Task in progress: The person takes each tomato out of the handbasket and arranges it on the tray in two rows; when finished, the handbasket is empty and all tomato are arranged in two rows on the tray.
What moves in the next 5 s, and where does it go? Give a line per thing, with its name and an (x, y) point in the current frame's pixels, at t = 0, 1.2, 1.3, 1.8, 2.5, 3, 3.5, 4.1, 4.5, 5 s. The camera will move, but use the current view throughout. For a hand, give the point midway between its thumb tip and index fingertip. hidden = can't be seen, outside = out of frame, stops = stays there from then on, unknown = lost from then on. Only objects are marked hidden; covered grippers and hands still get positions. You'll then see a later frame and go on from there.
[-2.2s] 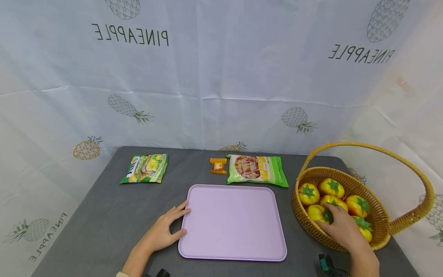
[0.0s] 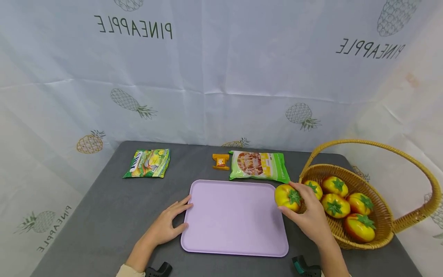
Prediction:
yellow-red tomato: (287, 198) (224, 190) (220, 189) (211, 187) stops
right hand: (286, 197) (220, 189) (217, 189) (208, 186) (209, 187) (222, 187) (267, 183) (310, 181) (315, 187) (314, 192)

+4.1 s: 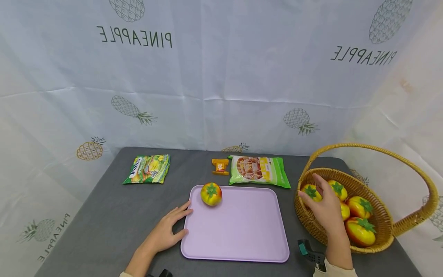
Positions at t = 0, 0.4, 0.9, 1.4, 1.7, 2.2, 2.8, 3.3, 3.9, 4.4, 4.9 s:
yellow-red tomato: (311, 195) (311, 195) (310, 195) (310, 196) (310, 196) (311, 194) (313, 186) (309, 182) (280, 183) (256, 190) (244, 194)
right hand: (309, 184) (314, 191) (314, 195) (314, 196) (314, 197) (315, 195) (319, 187) (313, 182) (283, 184) (257, 192) (244, 195)

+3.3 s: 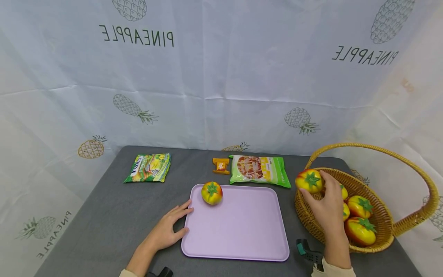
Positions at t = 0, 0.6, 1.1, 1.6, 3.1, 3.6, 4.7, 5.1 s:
yellow-red tomato: (309, 182) (280, 183) (256, 189) (245, 193) (233, 191) stops
right hand: (313, 182) (284, 184) (258, 191) (245, 195) (237, 191) (244, 190) (306, 190) (323, 198)

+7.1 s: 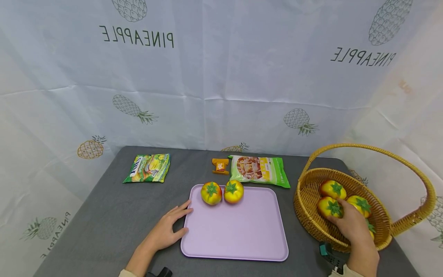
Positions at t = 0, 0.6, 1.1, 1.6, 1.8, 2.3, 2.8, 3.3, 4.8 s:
yellow-red tomato: (330, 208) (327, 204) (323, 196) (318, 191) (316, 190) (300, 187) (278, 187) (265, 190) (258, 193)
right hand: (335, 210) (331, 204) (328, 197) (322, 193) (319, 191) (303, 189) (281, 190) (266, 193) (261, 194)

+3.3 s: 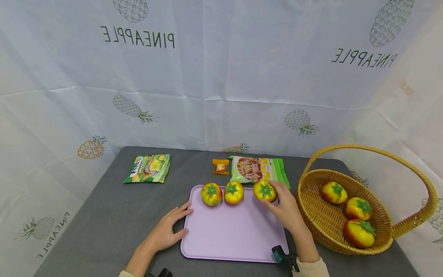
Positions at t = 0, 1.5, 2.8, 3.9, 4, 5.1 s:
right hand: (266, 194) (261, 195) (272, 191) (326, 200) (327, 200) (358, 226)

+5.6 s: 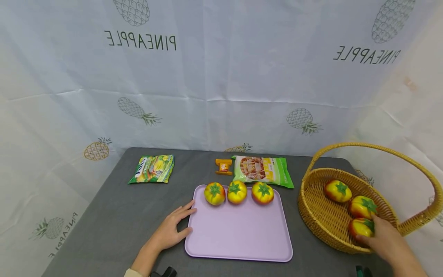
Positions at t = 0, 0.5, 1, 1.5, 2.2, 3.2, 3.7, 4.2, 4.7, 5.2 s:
yellow-red tomato: (361, 229) (360, 229) (354, 224) (341, 212) (308, 204) (263, 211) (235, 211) (214, 217) (211, 221) (210, 221)
right hand: (368, 230) (366, 234) (359, 221) (345, 210) (310, 204) (262, 213) (232, 214) (210, 219) (207, 222) (206, 223)

